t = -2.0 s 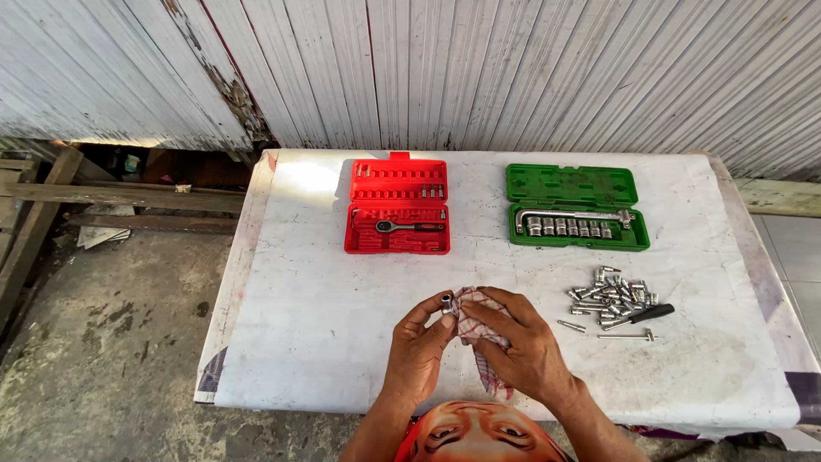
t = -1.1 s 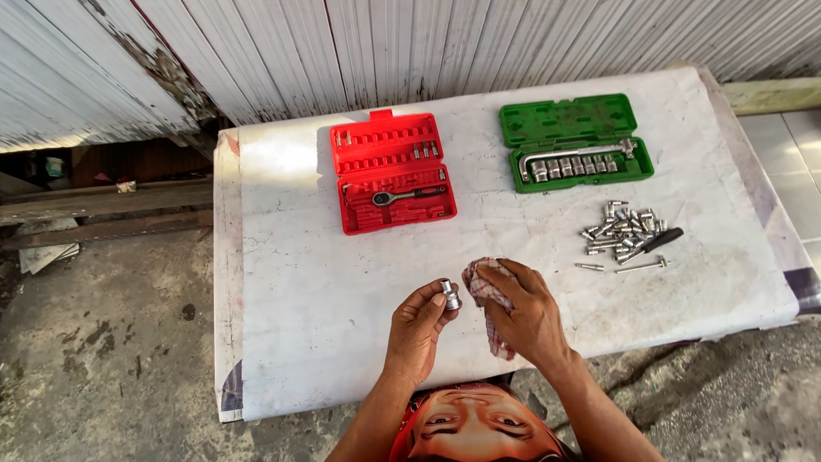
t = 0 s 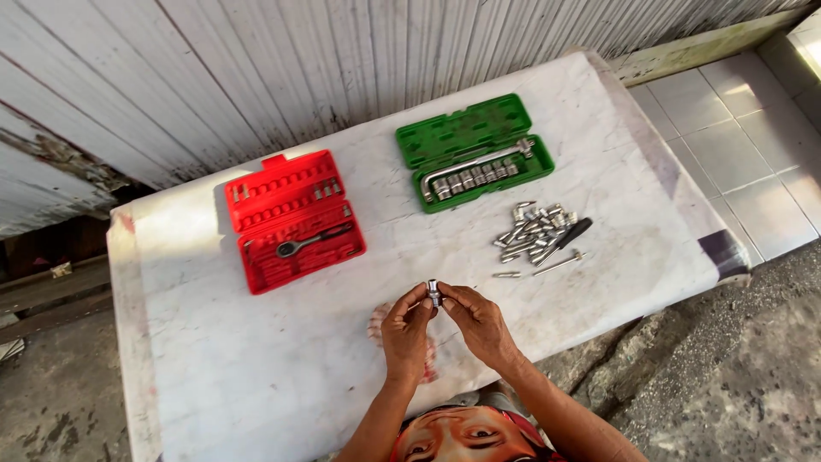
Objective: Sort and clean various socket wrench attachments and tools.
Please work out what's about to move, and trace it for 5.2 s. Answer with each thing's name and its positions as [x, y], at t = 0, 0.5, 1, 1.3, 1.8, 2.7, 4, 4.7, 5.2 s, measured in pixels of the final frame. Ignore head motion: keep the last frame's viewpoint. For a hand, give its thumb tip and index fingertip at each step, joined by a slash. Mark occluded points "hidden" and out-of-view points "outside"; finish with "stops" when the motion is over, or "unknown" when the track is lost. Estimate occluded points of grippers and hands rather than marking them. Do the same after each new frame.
chrome socket: [434, 293] [512, 217] [512, 176] [509, 173] [505, 169] [513, 168] [520, 168] stops
red and white checkered cloth: [391, 331] [391, 331] [391, 331] [391, 331] [391, 331] [391, 331] [391, 331] [410, 347] [448, 329]
left hand: [426, 305]/[425, 289] [506, 233]/[497, 215] [510, 190]/[499, 168] [507, 187]/[497, 166] [504, 186]/[490, 161] [503, 195]/[490, 162] [487, 228]/[476, 225] [399, 338]/[375, 329] [445, 319]/[435, 313]
right hand: [448, 303]/[440, 286] [524, 224]/[515, 212] [522, 183]/[515, 175] [518, 178]/[511, 172] [520, 174]/[512, 169] [517, 175]/[514, 160] [507, 217]/[499, 207] [422, 340]/[421, 314] [460, 327]/[456, 306]

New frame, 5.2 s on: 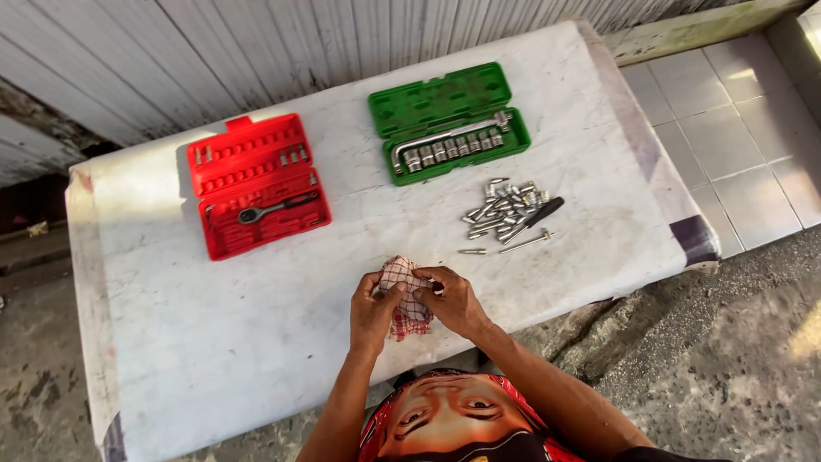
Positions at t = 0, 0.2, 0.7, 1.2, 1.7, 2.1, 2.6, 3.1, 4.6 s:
red and white checkered cloth: [405, 294] [442, 278] [557, 237] [587, 223] [576, 222] [573, 233] [574, 245] [593, 222] [593, 196]
left hand: [404, 284]/[396, 278] [436, 268]/[426, 260] [512, 246]/[510, 242] [516, 254]/[510, 252] [485, 234]/[479, 236] [458, 240]/[457, 240] [471, 231]/[473, 224] [538, 220]/[537, 206] [529, 229]/[530, 209]
right hand: [417, 292]/[416, 271] [454, 280]/[452, 250] [549, 238]/[541, 207] [578, 223]/[574, 193] [569, 219]/[568, 192] [570, 228]/[578, 202] [570, 241]/[578, 216] [586, 219]/[587, 192] [593, 219]/[583, 187]

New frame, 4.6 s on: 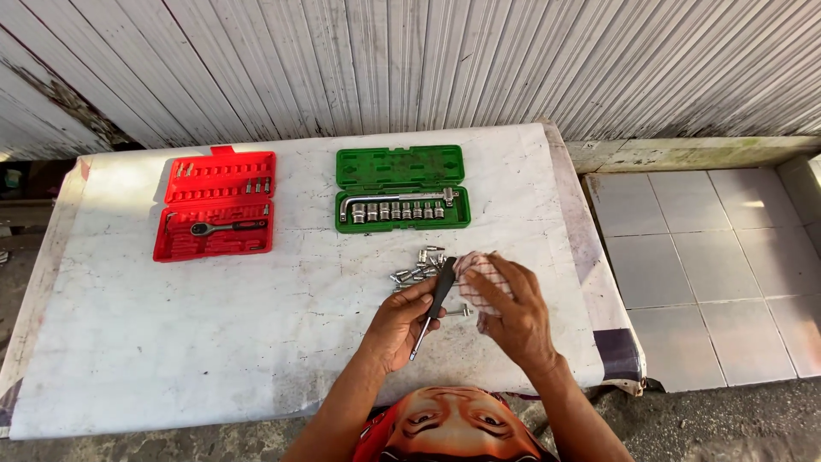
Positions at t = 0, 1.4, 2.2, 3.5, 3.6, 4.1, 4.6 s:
red and white checkered cloth: [480, 282] [475, 281] [473, 291] [463, 298] [460, 306] [459, 300] [444, 313]
black-handled socket driver: [437, 298] [436, 305] [424, 302] [436, 311] [431, 306] [433, 319] [422, 299]
left hand: [429, 299]/[440, 280] [430, 310]/[440, 289] [432, 312]/[426, 291] [426, 304]/[432, 278] [423, 299]/[426, 275] [431, 310]/[432, 281] [418, 297]/[422, 274]
right hand: [487, 305]/[471, 271] [478, 307]/[463, 280] [487, 313]/[465, 274] [474, 318]/[453, 288] [467, 327]/[444, 299] [464, 328]/[446, 292] [439, 339]/[434, 310]

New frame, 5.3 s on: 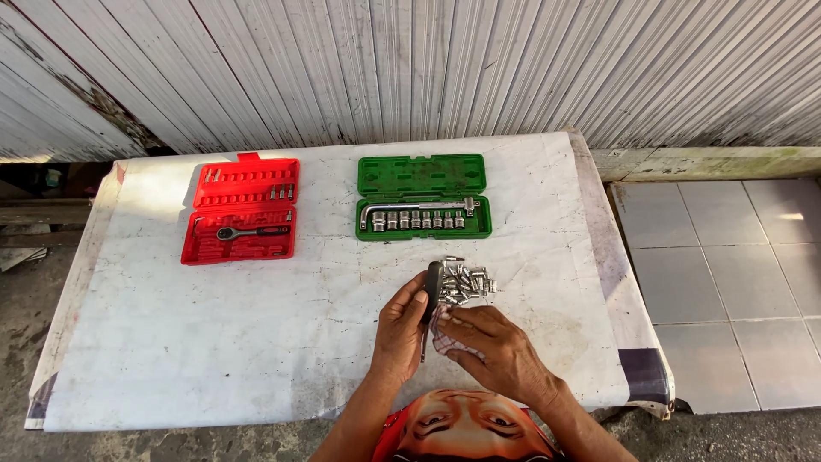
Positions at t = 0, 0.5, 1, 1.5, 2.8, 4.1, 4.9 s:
red and white checkered cloth: [452, 334] [467, 313] [469, 308] [485, 305] [462, 325] [448, 325] [445, 332]
black-handled socket driver: [430, 302] [441, 297] [440, 304] [440, 294] [411, 280] [429, 301] [422, 299]
left hand: [423, 293]/[432, 273] [436, 299]/[444, 280] [429, 298]/[443, 286] [442, 309]/[442, 285] [393, 278]/[406, 264] [421, 287]/[432, 270] [414, 285]/[421, 272]
right hand: [455, 354]/[443, 320] [463, 329]/[464, 292] [466, 324]/[469, 288] [476, 320]/[480, 281] [464, 342]/[454, 311] [450, 343]/[441, 312] [447, 352]/[436, 321]

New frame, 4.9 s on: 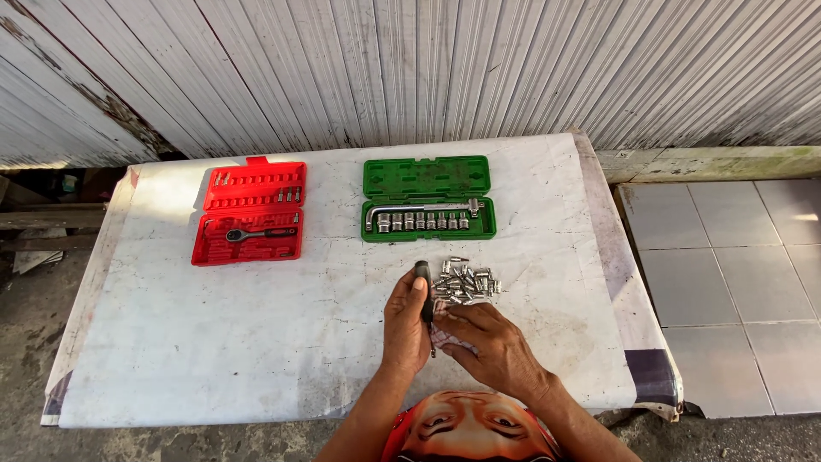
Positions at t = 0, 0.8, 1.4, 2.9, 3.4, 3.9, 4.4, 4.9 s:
red and white checkered cloth: [448, 330] [477, 285] [477, 284] [463, 296] [461, 299] [474, 296] [499, 309] [484, 298]
black-handled socket driver: [426, 298] [453, 312] [450, 295] [450, 305] [451, 296] [447, 298] [450, 312] [452, 297]
left hand: [418, 284]/[425, 271] [457, 330]/[450, 279] [445, 317]/[445, 293] [435, 310]/[449, 309] [434, 311]/[451, 299] [438, 320]/[449, 304] [444, 330]/[448, 308] [443, 313]/[457, 307]
right hand: [450, 350]/[439, 319] [478, 301]/[476, 270] [472, 304]/[474, 279] [462, 322]/[457, 299] [462, 326]/[455, 303] [471, 316]/[471, 295] [490, 311]/[488, 281] [475, 312]/[480, 276]

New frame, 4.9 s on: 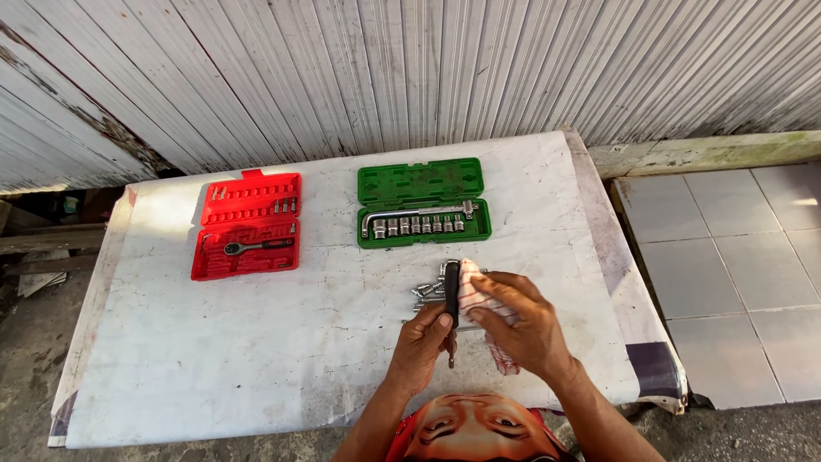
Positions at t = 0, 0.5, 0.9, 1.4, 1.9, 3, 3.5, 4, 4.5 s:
red and white checkered cloth: [482, 302] [468, 324] [463, 301] [470, 319] [450, 330] [452, 299] [474, 280] [487, 275] [486, 272]
black-handled socket driver: [452, 302] [442, 290] [439, 284] [424, 293] [430, 306] [445, 302] [456, 315] [444, 306] [446, 316]
left hand: [444, 318]/[458, 311] [438, 304]/[440, 283] [442, 306]/[450, 291] [417, 293]/[425, 280] [426, 303]/[430, 284] [424, 308]/[421, 310] [442, 319]/[455, 303] [449, 326]/[448, 310] [433, 314]/[447, 303]
right hand: [474, 315]/[477, 279] [468, 337]/[458, 306] [464, 319]/[460, 289] [472, 337]/[463, 312] [456, 348]/[443, 320] [454, 324]/[449, 300] [473, 305]/[463, 283] [486, 298]/[481, 276] [489, 296]/[483, 278]

